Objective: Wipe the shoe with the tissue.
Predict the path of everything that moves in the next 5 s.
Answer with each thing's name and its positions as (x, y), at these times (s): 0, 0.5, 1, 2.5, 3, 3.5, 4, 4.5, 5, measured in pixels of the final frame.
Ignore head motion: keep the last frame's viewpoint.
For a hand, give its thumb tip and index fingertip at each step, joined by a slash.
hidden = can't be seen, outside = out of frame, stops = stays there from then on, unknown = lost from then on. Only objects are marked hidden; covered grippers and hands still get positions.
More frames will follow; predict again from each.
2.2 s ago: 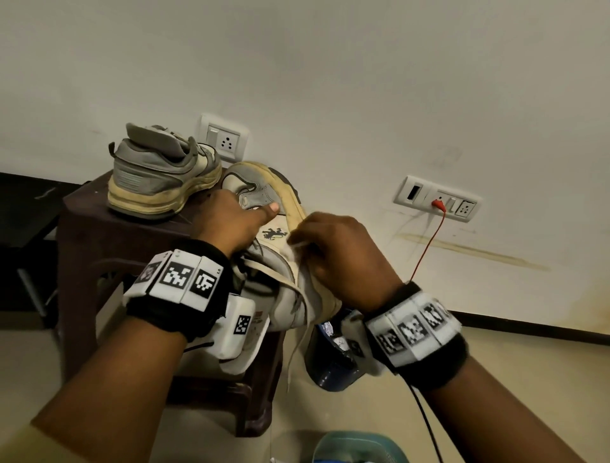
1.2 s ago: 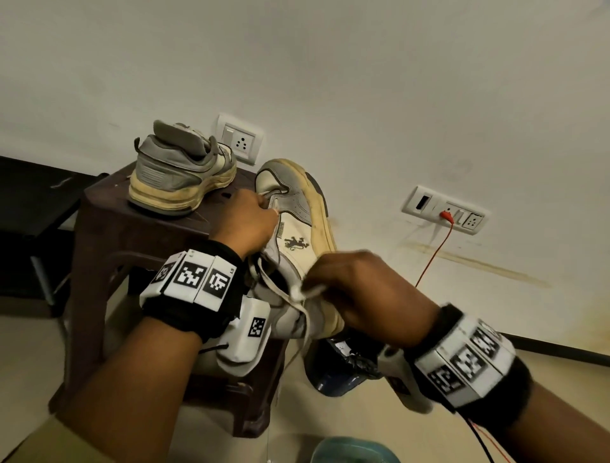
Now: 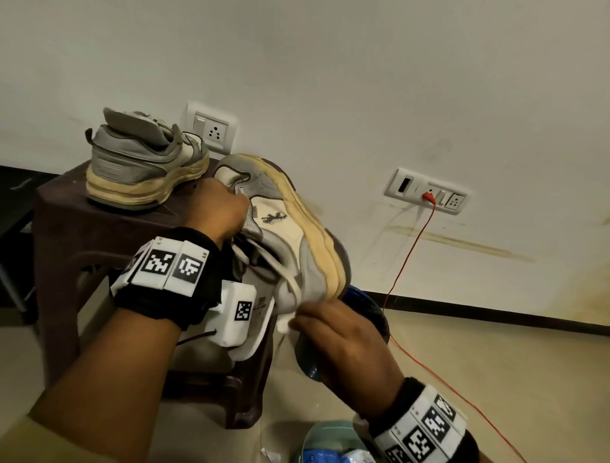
grey and cream sneaker: (278, 234) (272, 218) (279, 227) (269, 201) (256, 195) stops
grey and cream sneaker: (145, 164) (145, 164) (145, 164) (145, 164) (145, 164) (168, 149) (157, 179) (107, 236) (140, 299)
crumpled white tissue: (285, 324) (311, 222) (322, 267) (291, 217) (278, 193) (248, 233) (237, 227) (234, 233) (276, 242)
left hand: (243, 196)/(241, 204) (241, 191)/(238, 195) (243, 193)/(240, 203) (263, 175)/(262, 189) (241, 177)/(251, 181) (174, 176)/(167, 153) (143, 173)/(127, 176) (65, 286)/(63, 250) (92, 303)/(108, 276)
right hand: (301, 331)/(295, 318) (325, 231)/(325, 219) (332, 275)/(333, 261) (284, 217)/(292, 181) (272, 195)/(269, 179) (242, 230)/(245, 216) (234, 228)/(236, 212) (235, 239)/(235, 217) (281, 248)/(279, 232)

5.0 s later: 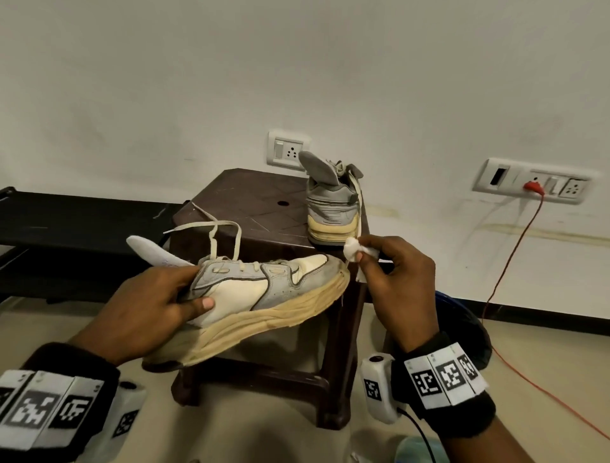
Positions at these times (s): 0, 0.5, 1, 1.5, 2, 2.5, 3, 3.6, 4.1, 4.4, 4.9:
grey and cream sneaker: (246, 301) (258, 300) (256, 308) (256, 309) (258, 311) (261, 314) (264, 316) (274, 308) (277, 311) stops
crumpled white tissue: (355, 249) (355, 267) (319, 274) (311, 281) (318, 289) (319, 291) (330, 288) (321, 282) (342, 273) (308, 305) (291, 318)
left hand: (216, 302)/(226, 282) (238, 293)/(242, 276) (241, 300)/(245, 279) (243, 302)/(245, 281) (242, 300)/(246, 283) (242, 303)/(247, 287) (248, 304)/(256, 289) (266, 298)/(272, 279) (266, 300)/(272, 281) (267, 299)/(274, 286) (268, 300)/(279, 288)
right hand: (360, 255)/(357, 240) (358, 267)/(353, 252) (327, 284)/(320, 271) (328, 284)/(320, 272) (328, 297)/(319, 282) (328, 301)/(320, 288) (335, 298)/(331, 284) (329, 295)/(323, 279) (345, 285)/(340, 275) (312, 318)/(309, 311) (304, 328)/(300, 317)

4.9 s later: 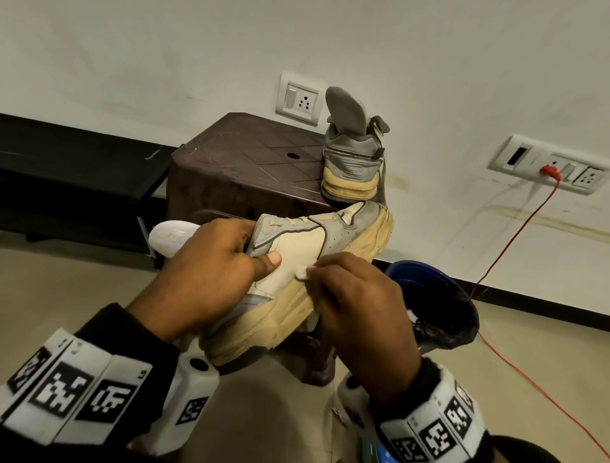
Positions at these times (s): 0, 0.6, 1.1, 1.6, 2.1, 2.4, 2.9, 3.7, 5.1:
grey and cream sneaker: (291, 267) (292, 281) (289, 291) (291, 290) (298, 294) (320, 296) (391, 245) (390, 242) (386, 210)
crumpled white tissue: (303, 273) (302, 250) (286, 242) (288, 244) (305, 247) (320, 278) (360, 265) (431, 216) (415, 195)
left hand: (280, 251)/(292, 239) (298, 275)/(296, 253) (292, 287)/(288, 272) (298, 286)/(292, 270) (303, 319)/(319, 263) (326, 325)/(348, 258) (375, 292)/(401, 229) (376, 248)/(378, 211) (367, 215)/(344, 200)
right hand: (316, 285)/(313, 272) (313, 265)/(304, 249) (289, 268)/(277, 250) (294, 270)/(281, 257) (311, 274)/(300, 263) (345, 278)/(335, 269) (378, 282)/(368, 269) (435, 220)/(434, 218) (424, 200)/(423, 192)

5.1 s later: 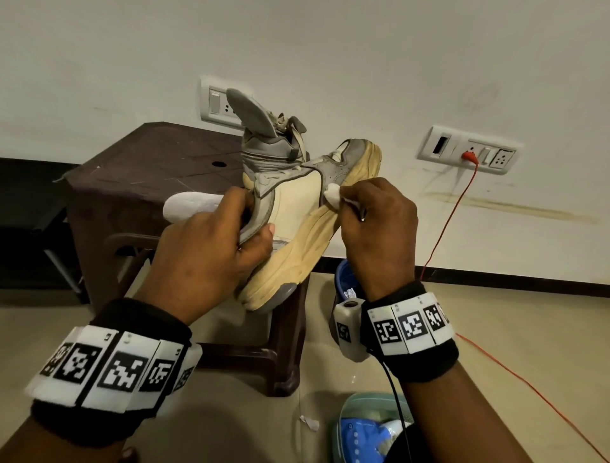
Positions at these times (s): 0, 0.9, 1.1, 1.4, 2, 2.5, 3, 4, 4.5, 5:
grey and cream sneaker: (299, 215) (307, 218) (305, 217) (303, 213) (315, 204) (320, 203) (331, 216) (285, 203) (130, 183) (47, 183)
crumpled white tissue: (333, 195) (339, 217) (294, 264) (303, 238) (288, 234) (292, 230) (303, 259) (308, 234) (202, 184) (131, 203)
left hand: (277, 223)/(257, 208) (281, 230)/(266, 251) (288, 227)/(260, 259) (292, 225)/(277, 253) (292, 270)/(310, 228) (298, 280)/(322, 234) (306, 281)/(326, 236) (261, 274)/(271, 208) (117, 265)/(100, 181) (48, 231)/(44, 169)
right hand: (341, 199)/(340, 191) (341, 230)/(337, 223) (298, 282)/(284, 273) (311, 242)/(305, 236) (303, 242)/(296, 228) (313, 232)/(302, 216) (318, 268)/(307, 258) (327, 243)/(314, 229) (212, 196)/(199, 176) (143, 207)/(126, 192)

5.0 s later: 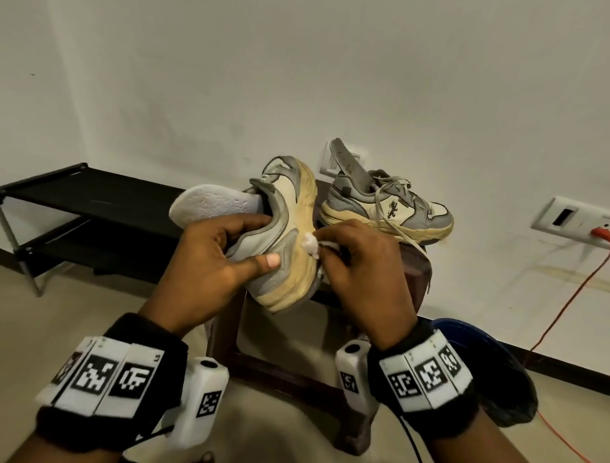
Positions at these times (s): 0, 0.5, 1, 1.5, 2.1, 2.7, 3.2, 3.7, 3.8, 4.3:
grey and cream sneaker: (284, 227) (298, 216) (321, 240) (321, 245) (330, 226) (328, 219) (316, 213) (326, 216) (334, 223) (332, 221)
crumpled white tissue: (311, 244) (290, 283) (344, 242) (349, 245) (379, 235) (375, 232) (365, 230) (357, 237) (379, 231) (365, 245)
left hand: (280, 259)/(281, 218) (309, 250)/(297, 235) (337, 262)/(332, 238) (340, 263)/(341, 236) (348, 275)/(379, 230) (343, 267)/(374, 223) (345, 249)/(347, 227) (350, 236)/(365, 211) (351, 238)/(371, 209) (351, 230)/(368, 204)
right hand: (318, 248)/(309, 236) (301, 280)/(294, 271) (352, 244)/(344, 231) (356, 245)/(352, 232) (382, 236)/(379, 224) (381, 238)/(379, 230) (370, 248)/(368, 235) (374, 246)/(370, 230) (385, 243)/(381, 224) (384, 256)/(376, 238)

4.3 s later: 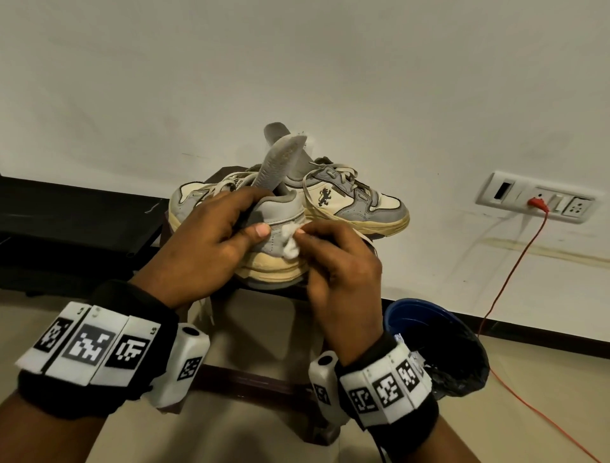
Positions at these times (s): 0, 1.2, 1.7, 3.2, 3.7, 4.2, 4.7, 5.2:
grey and cream sneaker: (246, 218) (273, 263) (276, 256) (278, 298) (272, 300) (268, 303) (274, 270) (275, 281)
crumpled white tissue: (291, 240) (329, 239) (313, 246) (333, 233) (308, 271) (280, 279) (268, 271) (266, 273)
left hand: (268, 226)/(286, 195) (298, 219)/(286, 187) (294, 258)/(293, 205) (298, 251)/(300, 257) (284, 242)/(296, 249) (288, 249)/(295, 251) (280, 260)/(297, 231) (263, 272)/(303, 229)
right hand: (312, 249)/(301, 232) (344, 255)/(329, 233) (326, 252)/(317, 237) (342, 240)/(338, 228) (317, 279)/(313, 266) (297, 275)/(291, 264) (283, 286)/(272, 273) (281, 294)/(277, 280)

